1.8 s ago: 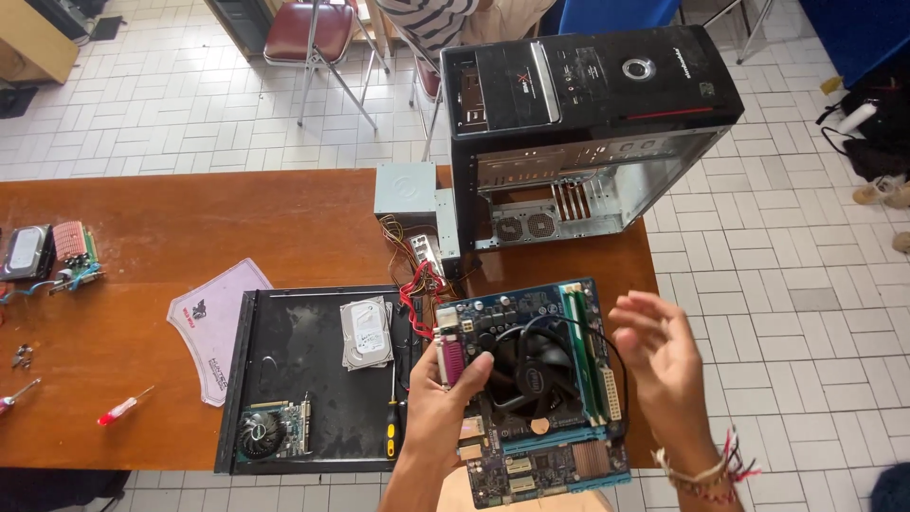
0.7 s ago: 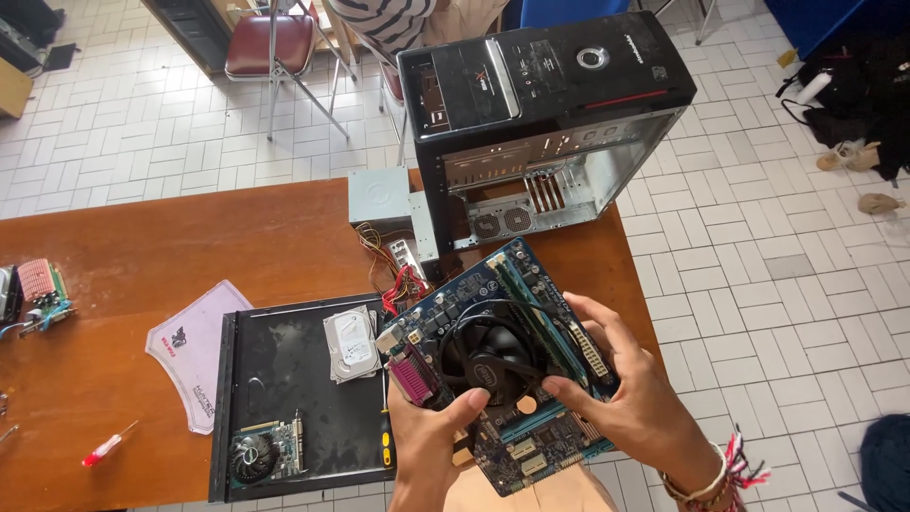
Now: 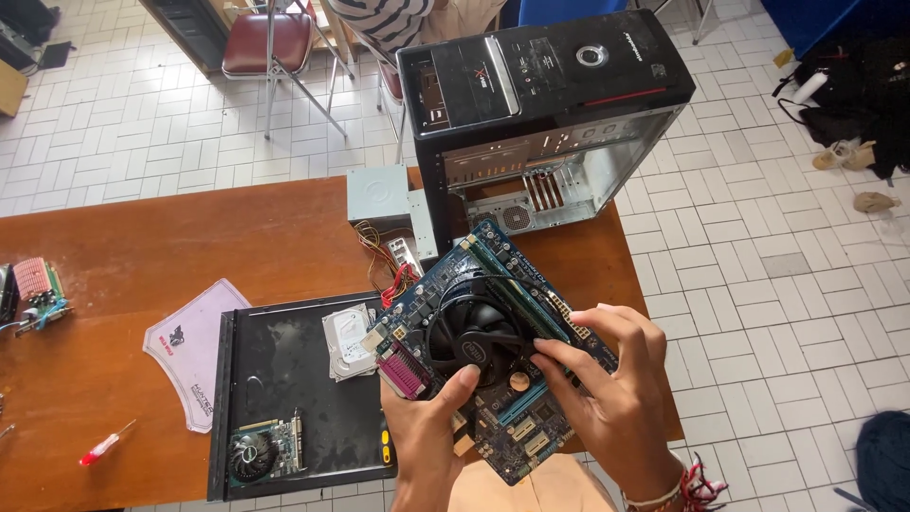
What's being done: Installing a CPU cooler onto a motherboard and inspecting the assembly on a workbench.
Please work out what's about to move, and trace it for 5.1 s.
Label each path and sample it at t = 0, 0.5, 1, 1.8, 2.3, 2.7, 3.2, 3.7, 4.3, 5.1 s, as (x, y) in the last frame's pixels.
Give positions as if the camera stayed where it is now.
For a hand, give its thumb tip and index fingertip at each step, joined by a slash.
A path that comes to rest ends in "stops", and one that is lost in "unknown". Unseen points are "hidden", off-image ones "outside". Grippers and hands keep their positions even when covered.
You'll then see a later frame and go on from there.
blue motherboard with CPU cooler: (493, 353) (488, 352) (491, 351) (498, 347) (505, 347) (519, 364) (530, 369) (533, 371) (536, 370) (534, 386)
left hand: (473, 363)/(421, 328) (483, 362)/(425, 325) (485, 360)/(421, 326) (491, 354)/(432, 320) (484, 346)/(432, 321) (497, 350)/(449, 319) (506, 344)/(461, 314) (506, 345)/(461, 320) (505, 344)/(462, 318) (513, 354)/(477, 330)
right hand: (539, 356)/(541, 337) (544, 350)/(538, 326) (536, 348)/(551, 348) (544, 347)/(548, 325) (508, 391)/(496, 384) (500, 386)/(507, 393) (510, 365)/(518, 390) (499, 386)/(521, 393) (516, 388)/(514, 392) (531, 399)/(502, 403)

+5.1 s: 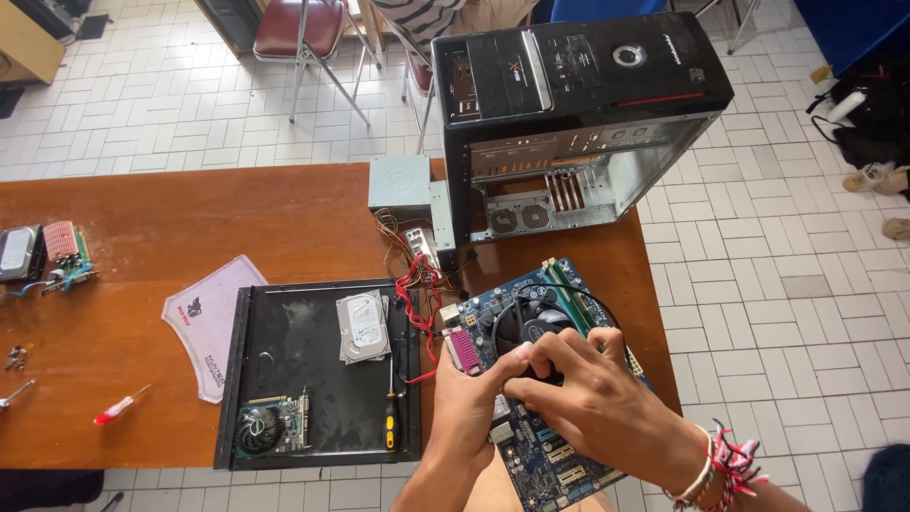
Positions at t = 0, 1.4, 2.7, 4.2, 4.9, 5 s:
blue motherboard with CPU cooler: (546, 381) (537, 383) (539, 379) (516, 363) (491, 340) (483, 333)
left hand: (528, 347)/(492, 322) (486, 323)/(484, 321) (478, 323)/(475, 309) (498, 350)/(458, 315) (462, 341)/(411, 319) (462, 332)/(408, 313)
right hand: (541, 394)/(512, 395) (523, 369)/(524, 392) (520, 406)/(509, 334) (566, 366)/(557, 299) (547, 355)/(589, 320) (536, 350)/(568, 335)

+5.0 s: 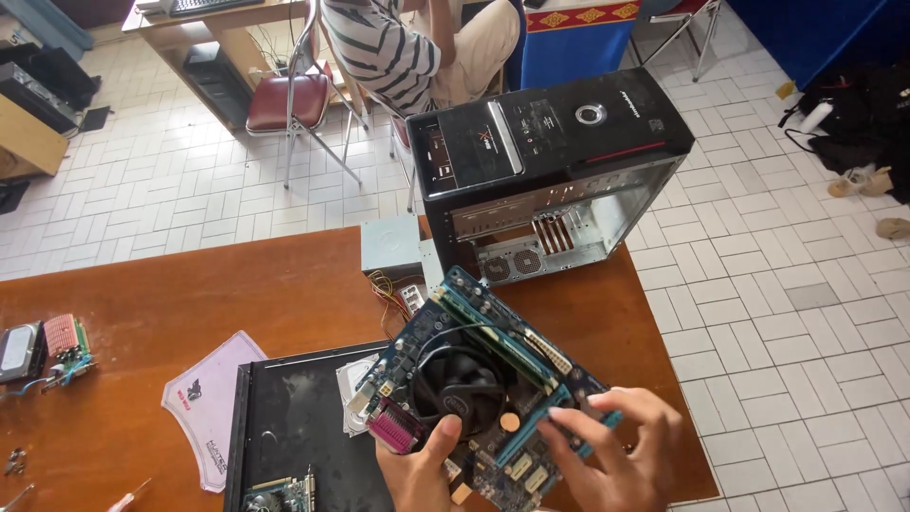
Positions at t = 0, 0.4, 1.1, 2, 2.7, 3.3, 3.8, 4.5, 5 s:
blue motherboard with CPU cooler: (483, 398) (484, 399) (488, 407) (510, 417) (554, 407) (547, 399) (555, 398) (556, 408) (547, 406)
left hand: (461, 403)/(407, 383) (479, 408)/(423, 383) (487, 426)/(434, 395) (500, 422)/(450, 381) (551, 432)/(489, 385) (525, 434)/(438, 391) (543, 416)/(475, 385) (538, 406)/(470, 378) (534, 400)/(470, 370)
right hand: (537, 418)/(567, 401) (523, 408)/(543, 383) (524, 414)/(525, 385) (571, 419)/(552, 386) (606, 429)/(604, 392) (607, 419)/(630, 376) (598, 405)/(609, 385) (600, 403)/(600, 384) (580, 410)/(575, 395)

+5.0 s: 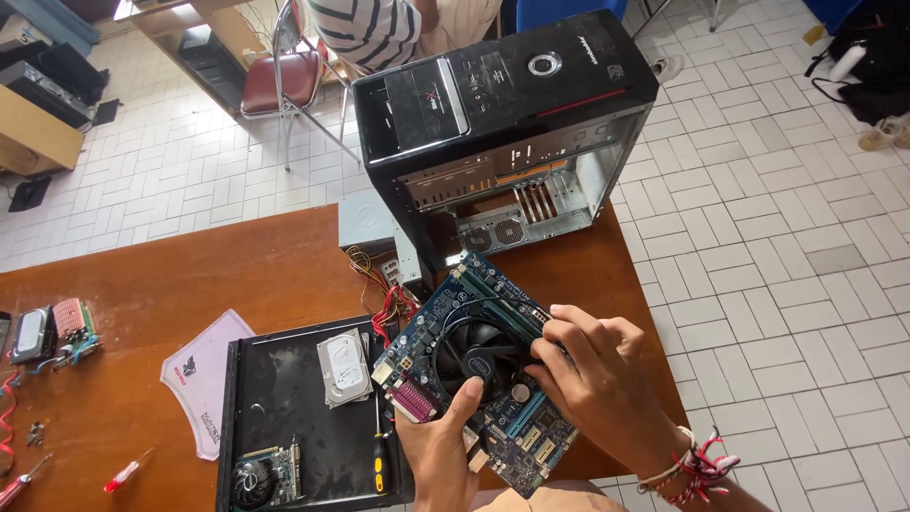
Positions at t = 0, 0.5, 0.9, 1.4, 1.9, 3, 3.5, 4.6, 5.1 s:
blue motherboard with CPU cooler: (486, 374) (482, 354) (499, 375) (517, 393) (529, 402) (534, 415) (533, 414) (526, 411) (517, 410)
left hand: (468, 368)/(417, 340) (462, 350)/(417, 323) (475, 358)/(431, 337) (498, 371)/(456, 345) (510, 386)/(475, 358) (512, 389)/(483, 372) (510, 395)/(477, 367) (533, 444)/(474, 371) (522, 442)/(465, 372)
right hand: (520, 378)/(512, 363) (502, 399)/(486, 391) (486, 396)/(485, 405) (501, 387)/(504, 399) (501, 425)/(515, 437) (501, 433)/(516, 448) (504, 440)/(506, 452) (571, 388)/(587, 343) (557, 416)/(578, 332)

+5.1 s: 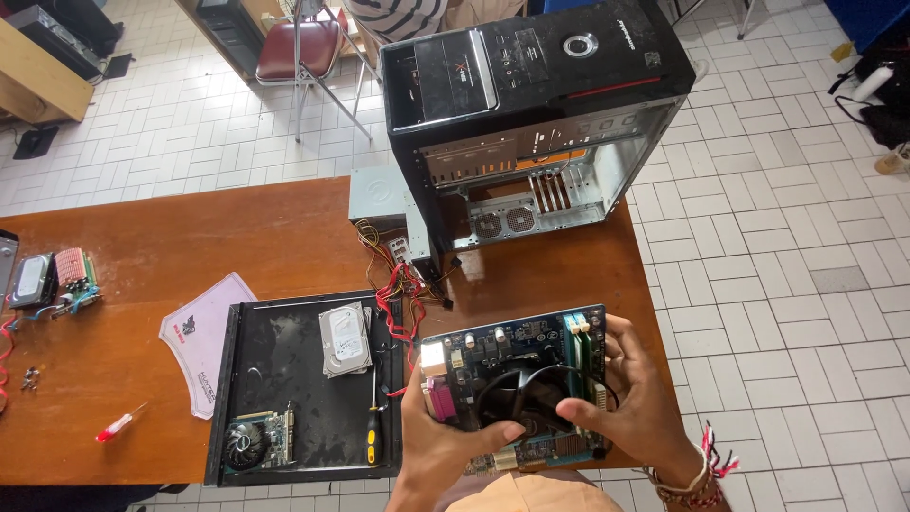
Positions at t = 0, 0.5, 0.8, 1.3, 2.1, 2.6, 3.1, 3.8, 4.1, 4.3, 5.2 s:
blue motherboard with CPU cooler: (516, 391) (505, 397) (505, 399) (477, 381) (458, 373) (414, 469) (451, 413) (463, 405) (453, 399) (446, 399) (443, 407)
left hand: (521, 421)/(468, 350) (505, 401)/(448, 341) (510, 395)/(455, 344) (482, 403)/(402, 346) (407, 431)/(337, 371) outside/(281, 447) (437, 400)/(391, 324) (452, 404)/(412, 340) (438, 408)/(405, 350) (447, 411)/(394, 347) (446, 420)/(404, 364)
right hand: (556, 400)/(583, 321) (534, 419)/(574, 326) (530, 410)/(558, 342) (492, 417)/(528, 337) (521, 411)/(545, 358) outside/(544, 469) (466, 414)/(520, 346) (482, 401)/(522, 346) (506, 396)/(536, 338) (505, 392)/(509, 375) (517, 397)/(490, 370)

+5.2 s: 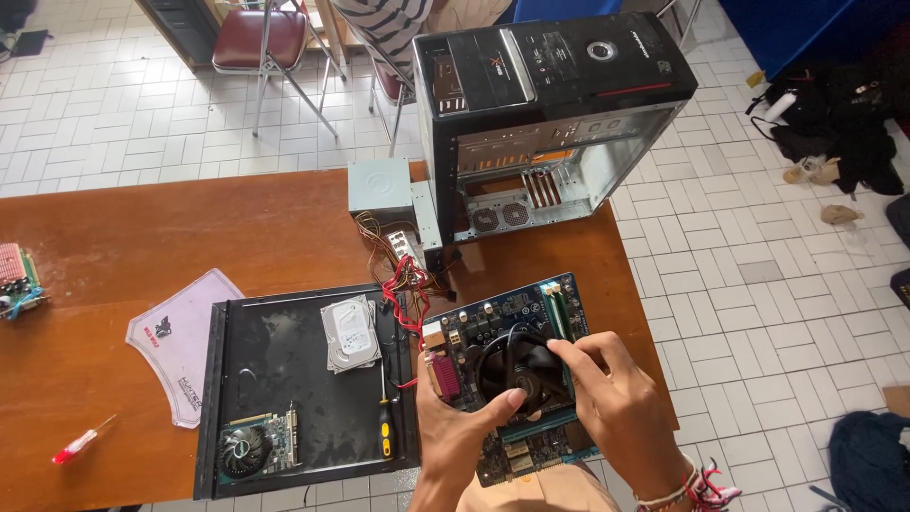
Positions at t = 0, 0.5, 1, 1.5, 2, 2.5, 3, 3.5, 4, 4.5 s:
blue motherboard with CPU cooler: (512, 378) (518, 388) (524, 395) (525, 397) (536, 414) (535, 405) (495, 357) (501, 335) (506, 338) (519, 351)
left hand: (524, 387)/(464, 341) (528, 393)/(467, 346) (532, 403)/(475, 354) (535, 402)/(470, 345) (548, 416)/(495, 363) (541, 397)/(489, 346) (481, 349)/(441, 323) (473, 331)/(438, 307) (480, 329)/(442, 306) (496, 338)/(450, 314)
right hand: (578, 364)/(556, 340) (580, 367)/(560, 347) (576, 357)/(544, 336) (562, 351)/(538, 334) (548, 350)/(549, 356) (547, 337)/(542, 340) (568, 356)/(571, 356) (541, 370)/(551, 346) (546, 375)/(547, 347) (563, 382)/(550, 369)

